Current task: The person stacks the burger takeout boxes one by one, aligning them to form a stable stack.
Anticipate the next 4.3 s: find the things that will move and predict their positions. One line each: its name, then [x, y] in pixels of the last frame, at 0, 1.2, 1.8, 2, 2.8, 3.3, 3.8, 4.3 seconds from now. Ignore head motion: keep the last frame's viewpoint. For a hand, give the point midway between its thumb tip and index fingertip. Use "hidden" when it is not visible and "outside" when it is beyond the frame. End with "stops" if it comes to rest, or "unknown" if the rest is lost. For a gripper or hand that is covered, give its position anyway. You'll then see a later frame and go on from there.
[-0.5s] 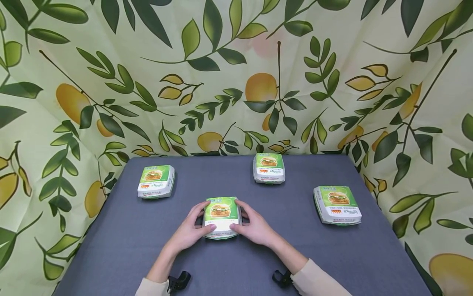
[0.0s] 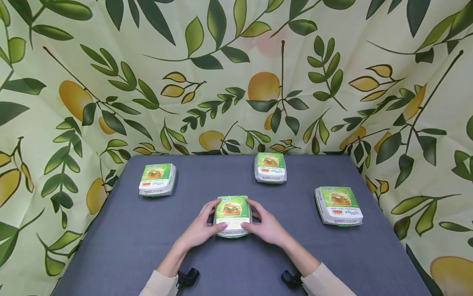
green and white burger box: [233, 215] [247, 217] stops
left hand: [226, 213] [241, 216] stops
right hand: [245, 213] [261, 216] [260, 215] [260, 216] [283, 215] [302, 206] [331, 197] [350, 195]

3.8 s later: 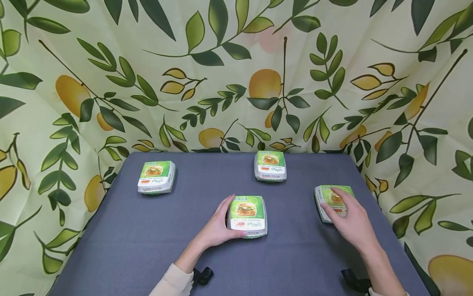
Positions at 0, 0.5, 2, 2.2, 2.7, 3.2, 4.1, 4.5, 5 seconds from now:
green and white burger box: [338, 204] [338, 204] [338, 203] [338, 201] [332, 198] [325, 194] [313, 191] [307, 192] [298, 195]
right hand: [332, 196] [351, 194] [352, 205] [351, 204] [347, 201] [339, 197] [327, 194] [320, 196] [312, 198]

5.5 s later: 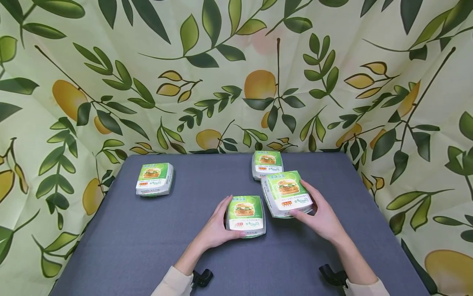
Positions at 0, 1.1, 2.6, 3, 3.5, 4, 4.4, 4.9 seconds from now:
green and white burger box: [286, 194] [267, 203] [256, 206] [253, 207] [248, 208] stops
right hand: [300, 197] [278, 204] [271, 207] [267, 209] stops

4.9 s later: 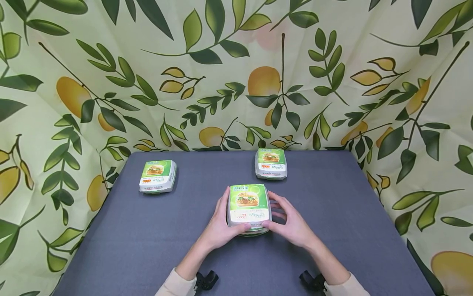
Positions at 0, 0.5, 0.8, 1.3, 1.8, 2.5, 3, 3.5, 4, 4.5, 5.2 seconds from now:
right hand: [267, 209] [277, 199] [281, 188] [287, 173] [289, 166] [287, 162] [285, 165] [284, 165] [282, 165] [284, 165] [288, 162]

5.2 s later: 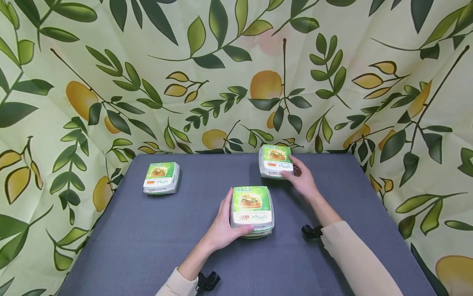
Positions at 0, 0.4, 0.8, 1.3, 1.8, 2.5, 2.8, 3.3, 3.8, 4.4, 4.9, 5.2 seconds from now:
green and white burger box: [276, 161] [277, 159] [276, 158] [275, 159] [272, 162] [267, 173] [264, 177] [261, 182] [260, 184] stops
right hand: [290, 164] [292, 162] [292, 162] [291, 164] [290, 167] [284, 177] [281, 181] [278, 186] [277, 187] stops

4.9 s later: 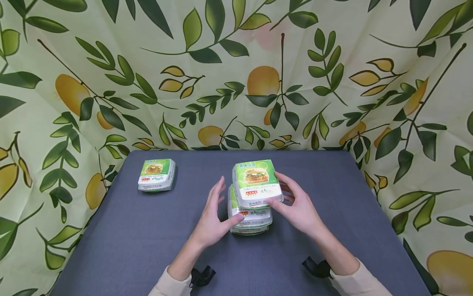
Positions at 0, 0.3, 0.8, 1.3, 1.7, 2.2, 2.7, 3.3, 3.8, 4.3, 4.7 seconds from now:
green and white burger box: [257, 183] [256, 185] [254, 187] [252, 188] stops

